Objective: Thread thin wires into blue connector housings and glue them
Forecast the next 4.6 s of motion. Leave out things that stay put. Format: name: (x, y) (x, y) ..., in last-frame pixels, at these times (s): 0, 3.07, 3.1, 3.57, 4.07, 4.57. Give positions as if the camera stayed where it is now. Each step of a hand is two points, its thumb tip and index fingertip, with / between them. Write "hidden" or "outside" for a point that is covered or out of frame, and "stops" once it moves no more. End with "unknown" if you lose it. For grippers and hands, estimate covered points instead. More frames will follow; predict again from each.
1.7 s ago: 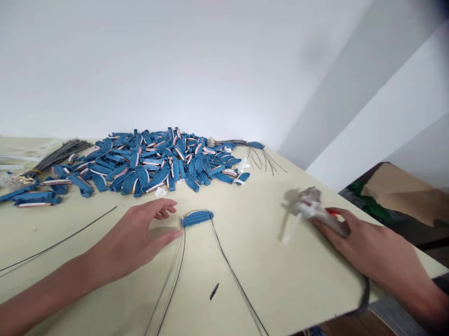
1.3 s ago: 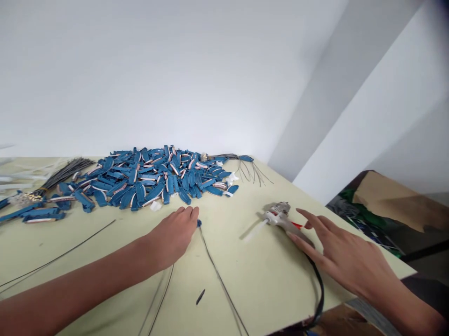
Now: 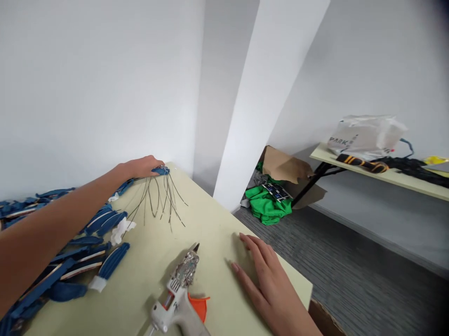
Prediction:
blue housing with two wires attached: (161, 171) (116, 207) stops

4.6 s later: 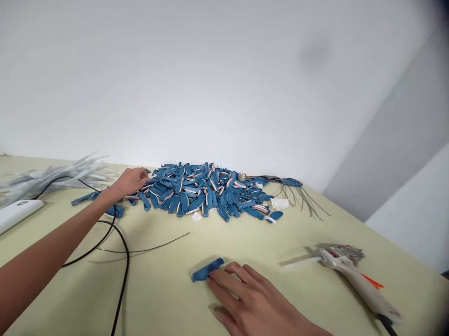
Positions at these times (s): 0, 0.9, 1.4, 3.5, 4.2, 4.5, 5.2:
hot glue gun: (349, 272) (349, 272) (349, 272) (352, 274) (346, 278) (285, 269) (313, 275)
blue connector housing: (208, 270) (196, 272) (206, 282) (207, 247) stops
left hand: (155, 181)/(151, 180) (164, 176)/(161, 177) (184, 290)/(186, 254) (207, 251)/(214, 242) (207, 252)/(215, 245) (207, 252)/(214, 244) (207, 251)/(213, 241)
right hand: (215, 307)/(206, 284) (219, 300)/(216, 285) (224, 295)/(216, 294) (344, 282)/(376, 302) (328, 283)/(327, 307) (282, 270)/(271, 287) (309, 300)/(291, 306)

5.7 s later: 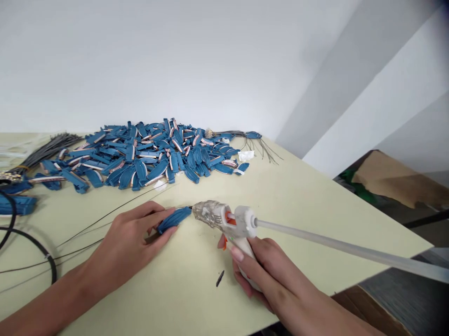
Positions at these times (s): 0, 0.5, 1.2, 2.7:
right hand: (233, 250)/(239, 280) (233, 271)/(238, 282) (226, 267)/(233, 283) (225, 294)/(229, 278)

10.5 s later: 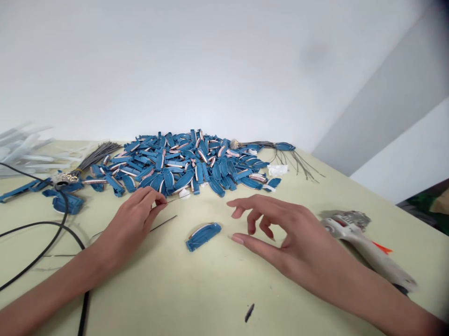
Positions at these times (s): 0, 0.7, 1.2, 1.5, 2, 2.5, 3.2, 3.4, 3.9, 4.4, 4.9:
thin dark wire: (119, 245) (119, 245) (119, 245) (119, 245) (119, 245) (119, 245) (119, 245) (119, 245) (119, 245) (119, 245) (108, 250)
thin dark wire: (144, 211) (184, 211) hidden hidden hidden hidden hidden hidden hidden (295, 319) (323, 310)
left hand: (163, 202)/(163, 207) (174, 214)/(175, 197) (150, 200)/(153, 212) (238, 240)/(221, 264) (228, 239)/(222, 257) (222, 243)/(222, 254) (218, 242)/(223, 242) (224, 244)/(228, 252) (215, 249)/(234, 251) (207, 228)/(214, 218) (160, 221)/(157, 221)
right hand: (234, 231)/(228, 213) (212, 188)/(214, 187) (342, 166)/(333, 163) (321, 310)/(285, 220) (249, 292)/(252, 301) (221, 266)/(219, 284) (228, 264)/(229, 271) (226, 254)/(218, 262) (225, 245)/(218, 262) (235, 241)/(238, 261) (250, 219)/(248, 233)

